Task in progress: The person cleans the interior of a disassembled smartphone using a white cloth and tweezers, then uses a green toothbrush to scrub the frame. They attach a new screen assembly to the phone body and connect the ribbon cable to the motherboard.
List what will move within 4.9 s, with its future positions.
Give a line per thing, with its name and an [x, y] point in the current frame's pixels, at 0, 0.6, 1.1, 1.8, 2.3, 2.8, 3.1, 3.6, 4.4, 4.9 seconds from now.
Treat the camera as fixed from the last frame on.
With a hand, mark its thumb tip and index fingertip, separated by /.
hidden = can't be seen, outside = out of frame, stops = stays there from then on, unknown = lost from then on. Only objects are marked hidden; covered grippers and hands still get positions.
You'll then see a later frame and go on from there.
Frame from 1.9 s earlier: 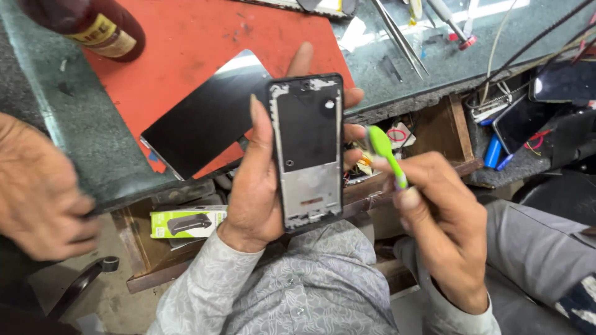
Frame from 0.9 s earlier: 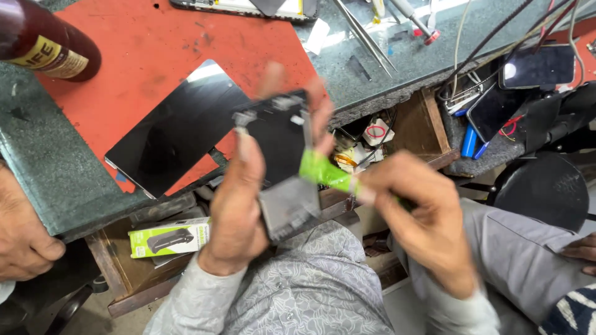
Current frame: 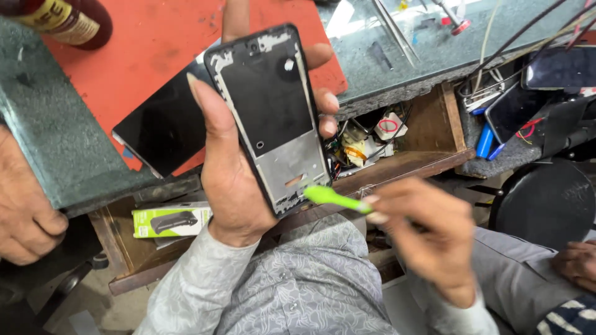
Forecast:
black smartphone body frame: [272, 126] [266, 131] [270, 213] [70, 180] [120, 164] [125, 203] [116, 206] [153, 216] [238, 187] [249, 193]
green and purple toothbrush: [361, 207] [347, 211] [408, 0] stops
replacement screen with ribbon cable: [168, 119] [168, 119] [168, 119] [168, 119] [192, 111] [211, 132] [222, 139] [219, 218] [370, 205] [383, 231]
left hand: [191, 92]/[279, 46] [165, 101]/[222, 35] [216, 176]/[282, 133] [140, 182]/[54, 91] [177, 178]/[111, 98] [169, 211]/[137, 142] [158, 218]/[137, 158] [196, 233]/[207, 138] [279, 198]/[250, 135] [294, 207]/[272, 148]
right hand: [382, 212]/[376, 208] [378, 224]/[370, 217] [460, 5]/outside [335, 131]/[294, 125] [262, 176]/[248, 145] [247, 182]/[264, 147] [264, 186]/[278, 144] [275, 236]/[258, 185] [306, 234]/[365, 146] [302, 228]/[368, 161]

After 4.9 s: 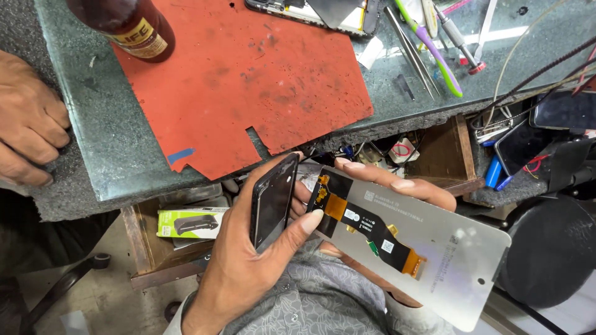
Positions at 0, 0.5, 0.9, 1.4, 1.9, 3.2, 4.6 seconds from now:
black smartphone body frame: [273, 202] [257, 202] [287, 219] [279, 213] [240, 199] [331, 229] [295, 231]
replacement screen with ribbon cable: [406, 244] [371, 211] [358, 226] [379, 232] [430, 231] [413, 249] [431, 220]
left hand: [315, 217]/[297, 162] [310, 217]/[270, 146] [325, 241]/[308, 158] [318, 234]/[309, 170] [280, 203]/[276, 162] [361, 246]/[357, 177] [327, 237]/[327, 186]
right hand: [321, 238]/[389, 181] [321, 232]/[362, 158] [326, 237]/[363, 171] [326, 238]/[374, 177] [348, 240]/[413, 179] [360, 217]/[414, 186] [364, 197]/[431, 173]

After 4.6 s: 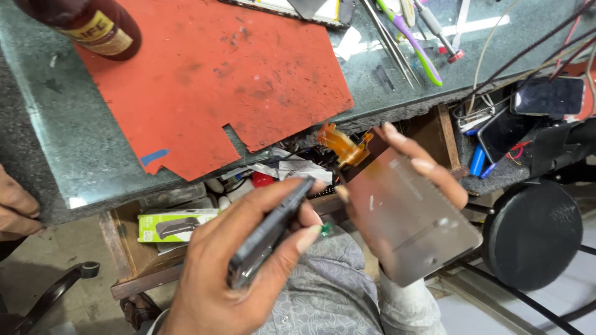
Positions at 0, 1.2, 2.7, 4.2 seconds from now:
black smartphone body frame: [270, 233] [302, 167] [296, 206] [324, 212]
replacement screen with ribbon cable: [410, 212] [461, 235] [356, 198] [384, 229]
left hand: [305, 237]/[302, 184] [232, 138]/[317, 96] [290, 291]/[306, 133] [312, 283]/[336, 149]
right hand: [343, 192]/[408, 163] [385, 261]/[443, 183] [339, 265]/[343, 187] [339, 256]/[374, 181]

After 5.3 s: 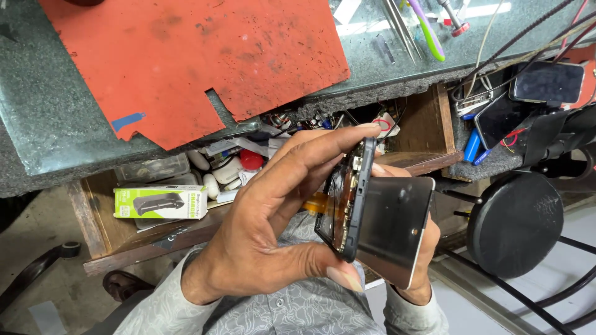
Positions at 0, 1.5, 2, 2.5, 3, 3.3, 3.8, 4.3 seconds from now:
black smartphone body frame: [348, 198] [296, 184] [270, 165] [266, 162] [264, 161] [284, 148] [253, 191] [257, 197]
replacement screen with ribbon cable: [393, 225] [300, 181] [270, 164] [266, 161] [264, 160] [284, 146] hidden hidden
left hand: [336, 276]/[364, 126] [233, 171]/[302, 102] [176, 140]/[224, 65] [180, 155]/[216, 70] [234, 174]/[213, 73] [236, 169]/[222, 79] [238, 233]/[240, 104] [239, 241]/[245, 109]
right hand: [350, 236]/[382, 169] [336, 259]/[357, 172] [337, 222]/[320, 195] [334, 225]/[317, 192] [328, 224]/[313, 177] [331, 211]/[346, 176] [331, 227]/[361, 209] [331, 237]/[348, 212]

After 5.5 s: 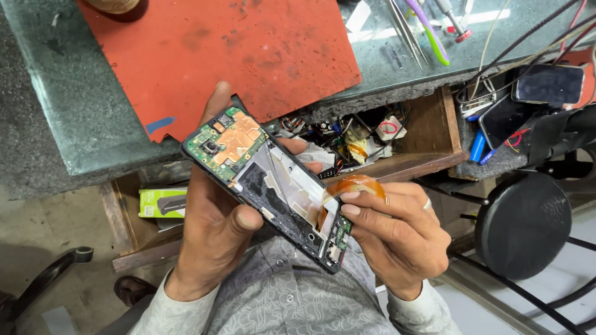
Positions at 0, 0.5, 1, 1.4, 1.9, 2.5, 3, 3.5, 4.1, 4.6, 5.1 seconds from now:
black smartphone body frame: [270, 186] [271, 187] [272, 188] [274, 188] [280, 203] [278, 224] [280, 225] [291, 205] [271, 204] [273, 197] [283, 205]
left hand: [251, 220]/[223, 93] [252, 214]/[230, 98] [263, 216]/[239, 97] [260, 206]/[245, 100] [265, 229]/[253, 102] [252, 214]/[283, 137] [261, 208]/[280, 149] [278, 198]/[292, 146] [240, 207]/[262, 115] [254, 229]/[246, 117] [275, 249]/[266, 141]
right hand: [340, 219]/[353, 204] [340, 218]/[355, 205] [345, 216]/[353, 208] [354, 215]/[352, 209] [350, 219]/[357, 211] [317, 239]/[327, 236] [307, 232]/[354, 245] [279, 264]/[281, 250] [390, 207]/[387, 192] [308, 240]/[331, 209] [300, 208]/[306, 173]

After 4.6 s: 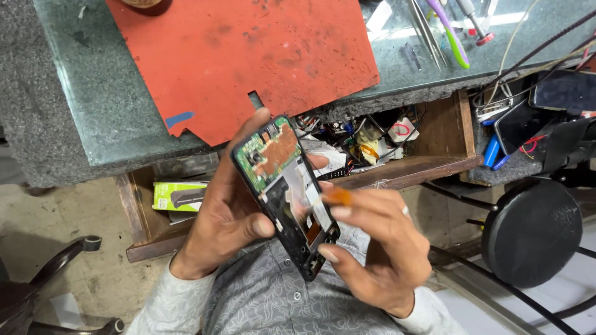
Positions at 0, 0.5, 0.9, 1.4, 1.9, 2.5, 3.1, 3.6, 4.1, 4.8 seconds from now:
black smartphone body frame: [287, 197] [296, 204] [298, 205] [295, 201] [288, 201] [287, 172] [281, 179] stops
left hand: [268, 229]/[261, 114] [287, 249]/[281, 139] [291, 251]/[282, 137] [287, 236]/[277, 131] [268, 201]/[259, 120] [259, 195]/[250, 114] [279, 188]/[249, 127] [277, 191]/[265, 140] [276, 180]/[260, 147] [280, 188]/[260, 143]
right hand: [319, 241]/[344, 211] [312, 209]/[320, 174] [312, 202]/[315, 173] [307, 206]/[306, 174] [322, 186]/[330, 154] [317, 212]/[331, 143] [300, 214]/[322, 159] [295, 194]/[302, 170] [296, 191]/[305, 173] [292, 194]/[299, 177]

